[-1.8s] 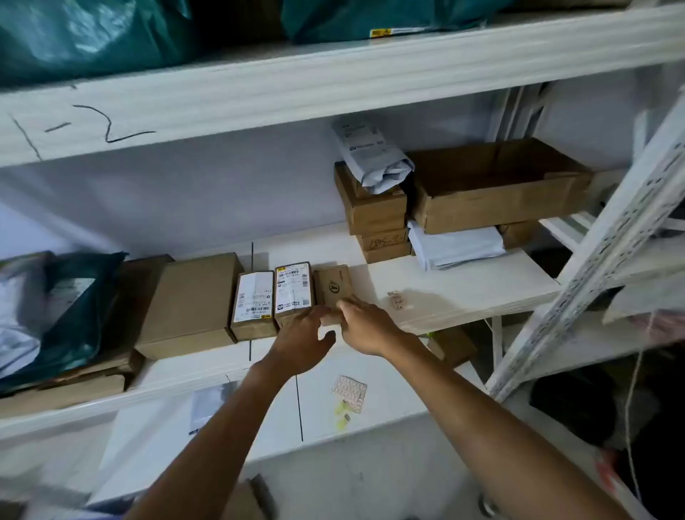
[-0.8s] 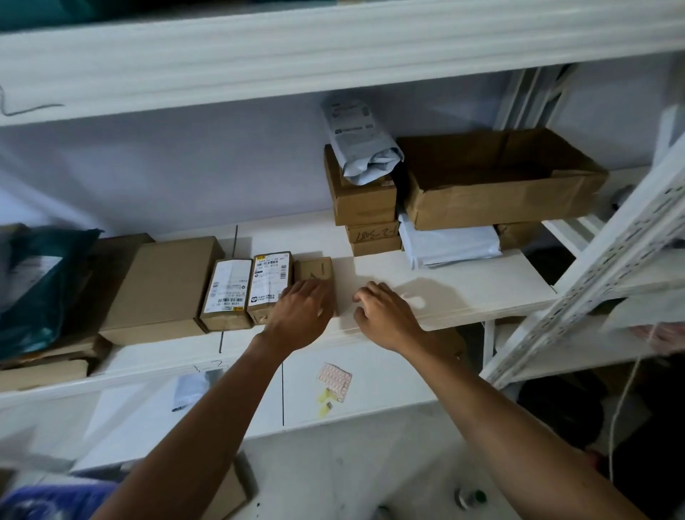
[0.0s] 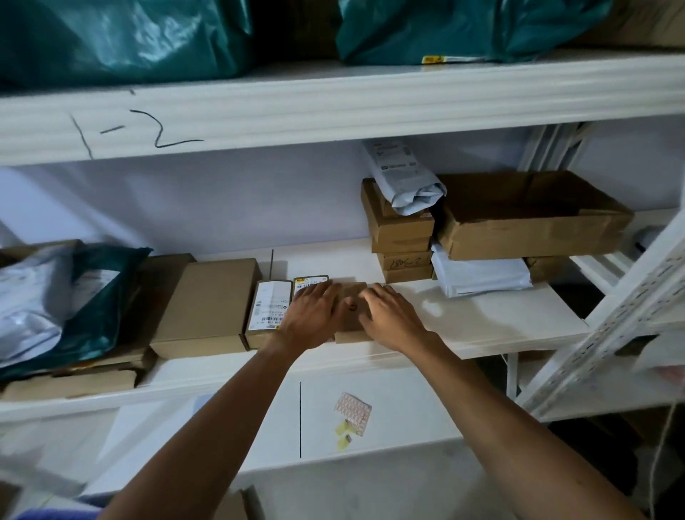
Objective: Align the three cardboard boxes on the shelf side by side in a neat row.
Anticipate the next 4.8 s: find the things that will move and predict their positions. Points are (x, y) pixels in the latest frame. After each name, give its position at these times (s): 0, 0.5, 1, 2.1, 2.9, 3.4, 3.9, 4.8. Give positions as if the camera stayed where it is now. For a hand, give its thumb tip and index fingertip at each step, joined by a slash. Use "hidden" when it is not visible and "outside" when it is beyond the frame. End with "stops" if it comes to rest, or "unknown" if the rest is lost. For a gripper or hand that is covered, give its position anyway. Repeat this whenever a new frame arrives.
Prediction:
left hand: (348, 298)/(339, 291) (316, 292)/(307, 284) (296, 290)/(287, 276) (306, 312)/(296, 295) (307, 316)/(298, 299) (309, 322)/(301, 306) (309, 325)/(302, 304) (324, 340)/(318, 313)
right hand: (363, 312)/(362, 295) (333, 300)/(332, 287) (320, 303)/(319, 287) (325, 319)/(326, 303) (327, 325)/(327, 304) (329, 328)/(328, 310) (332, 331)/(332, 315) (337, 356)/(344, 326)

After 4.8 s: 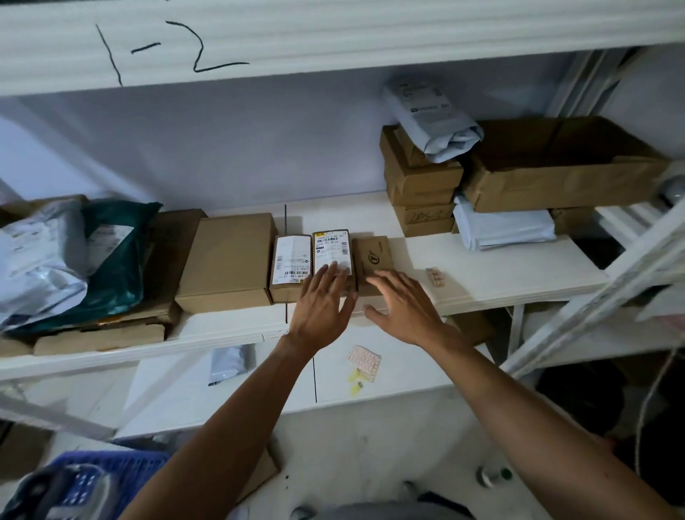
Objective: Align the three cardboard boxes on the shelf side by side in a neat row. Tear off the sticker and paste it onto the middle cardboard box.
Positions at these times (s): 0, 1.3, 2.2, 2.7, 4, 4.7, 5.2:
small red-and-white sticker sheet with yellow backing: (436, 278) (436, 278) (433, 275) (432, 274) (399, 256) (348, 266) (335, 269)
left hand: (352, 292)/(344, 266) (416, 280)/(411, 263) (423, 284)/(420, 281) (417, 285)/(417, 281) (393, 261)/(394, 259) (348, 263)/(349, 264) (331, 265)/(334, 266)
right hand: (365, 307)/(369, 279) (431, 280)/(436, 268) (438, 281)/(440, 266) (434, 277)/(447, 272) (402, 262)/(406, 257) (354, 251)/(351, 238) (340, 256)/(341, 254)

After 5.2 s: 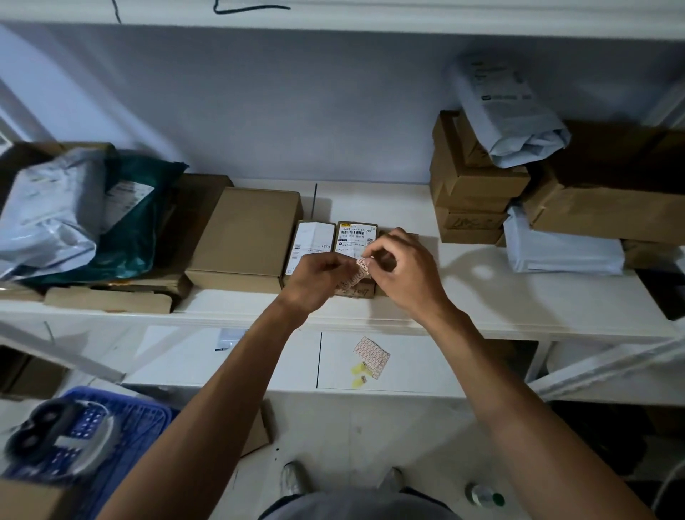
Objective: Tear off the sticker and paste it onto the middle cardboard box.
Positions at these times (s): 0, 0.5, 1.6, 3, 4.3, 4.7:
small red-and-white sticker sheet with yellow backing: (359, 272) (353, 272) (357, 272) (362, 263) (368, 264) (370, 264)
left hand: (355, 267)/(358, 268) (350, 265)/(354, 270) (357, 266)/(358, 265) (360, 261)/(359, 257) (369, 255)/(373, 255) (373, 258)/(378, 255)
right hand: (367, 259)/(368, 256) (363, 261)/(363, 259) (368, 258)/(365, 260) (384, 243)/(382, 246) (390, 252)/(389, 252) (394, 254)/(392, 255)

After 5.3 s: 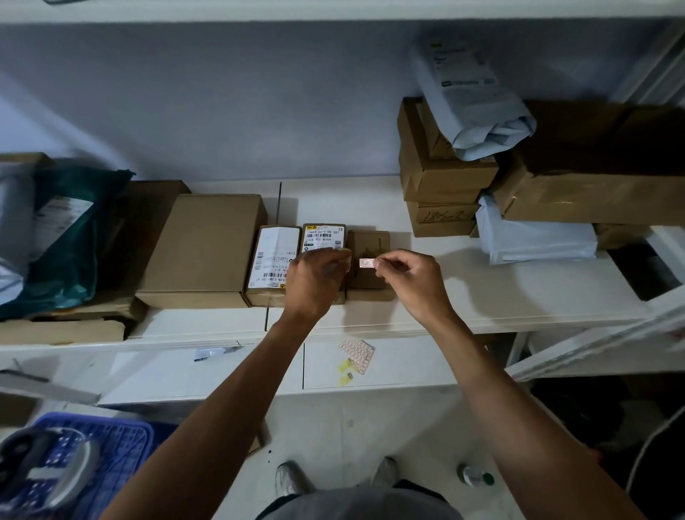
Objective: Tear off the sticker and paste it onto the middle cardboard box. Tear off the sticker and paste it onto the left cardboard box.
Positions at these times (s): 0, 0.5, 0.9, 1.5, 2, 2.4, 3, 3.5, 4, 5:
small red-and-white sticker sheet with yellow backing: (342, 261) (351, 256) (353, 258) (356, 261) (356, 261) (357, 260) (357, 260) (353, 255) (343, 254) (301, 264)
small red-bordered sticker: (367, 263) (371, 269) (371, 273) (382, 280) (383, 282) stops
left hand: (346, 263)/(349, 255) (354, 271)/(351, 252) (355, 269)/(356, 254) (357, 274)/(355, 261) (358, 274)/(355, 261) (358, 273)/(354, 260) (358, 275)/(355, 262) (354, 259)/(357, 250) (342, 265)/(345, 245) (293, 273)/(290, 248)
right hand: (377, 262)/(373, 265) (381, 267)/(377, 271) (379, 271)/(376, 274) (390, 277)/(393, 289) (388, 278)/(389, 283) (383, 278)/(390, 283) (382, 277)/(403, 280) (397, 267)/(403, 282) (366, 258)/(366, 257) (306, 265)/(305, 265)

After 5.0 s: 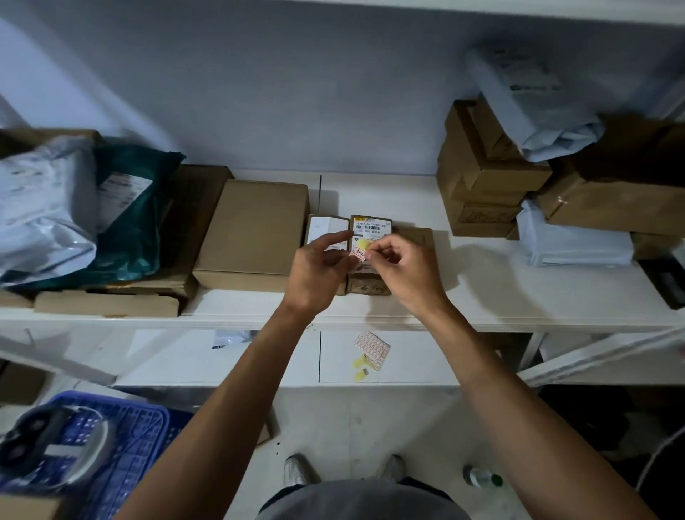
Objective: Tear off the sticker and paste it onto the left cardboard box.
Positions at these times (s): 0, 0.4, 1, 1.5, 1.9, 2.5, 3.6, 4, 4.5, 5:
small red-and-white sticker sheet with yellow backing: (362, 251) (341, 258) (350, 266) (367, 256) (365, 247) (365, 251) (375, 261) (367, 259) stops
small red-bordered sticker: hidden hidden hidden hidden (386, 228) (372, 241) (383, 250) (389, 264) (384, 268) (385, 269)
left hand: (355, 260)/(351, 235) (335, 267)/(334, 246) (347, 268)/(350, 260) (366, 256)/(366, 254) (360, 245)/(358, 239) (363, 241)/(371, 245) (373, 261)/(376, 252) (361, 260)/(365, 251) (358, 263)/(362, 255) (371, 265)/(362, 249)
right hand: (367, 253)/(365, 253) (344, 262)/(348, 259) (353, 259)/(357, 254) (374, 246)/(377, 242) (392, 224)/(390, 227) (384, 241)/(381, 235) (392, 249)/(391, 251) (397, 260)/(394, 267) (393, 265)/(390, 271) (393, 265)/(390, 272)

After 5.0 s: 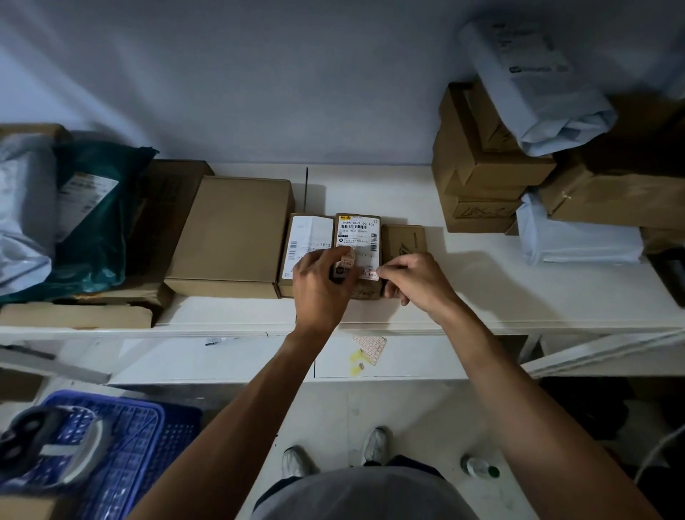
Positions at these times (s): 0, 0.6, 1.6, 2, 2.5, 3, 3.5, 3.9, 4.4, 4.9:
small red-and-white sticker sheet with yellow backing: (348, 259) (347, 260) (341, 251) (344, 249) (337, 247) (320, 239) (296, 240) (276, 246) (286, 251) (290, 251)
small red-bordered sticker: hidden hidden hidden hidden hidden hidden (296, 249) (299, 250) (311, 259) (315, 268)
left hand: (357, 270)/(346, 252) (364, 271)/(347, 250) (335, 256)/(341, 243) (334, 260)/(339, 243) (336, 253)/(334, 230) (316, 256)/(313, 236) (294, 257)/(290, 241) (273, 257)/(266, 238) (287, 264)/(294, 255) (299, 268)/(297, 258)
right hand: (379, 270)/(377, 277) (371, 269)/(377, 276) (369, 261)/(370, 259) (350, 254)/(353, 253) (340, 247)/(340, 236) (325, 247)/(328, 245) (302, 246)/(303, 247) (307, 247)/(306, 251) (320, 255)/(318, 262) (324, 263)/(321, 270)

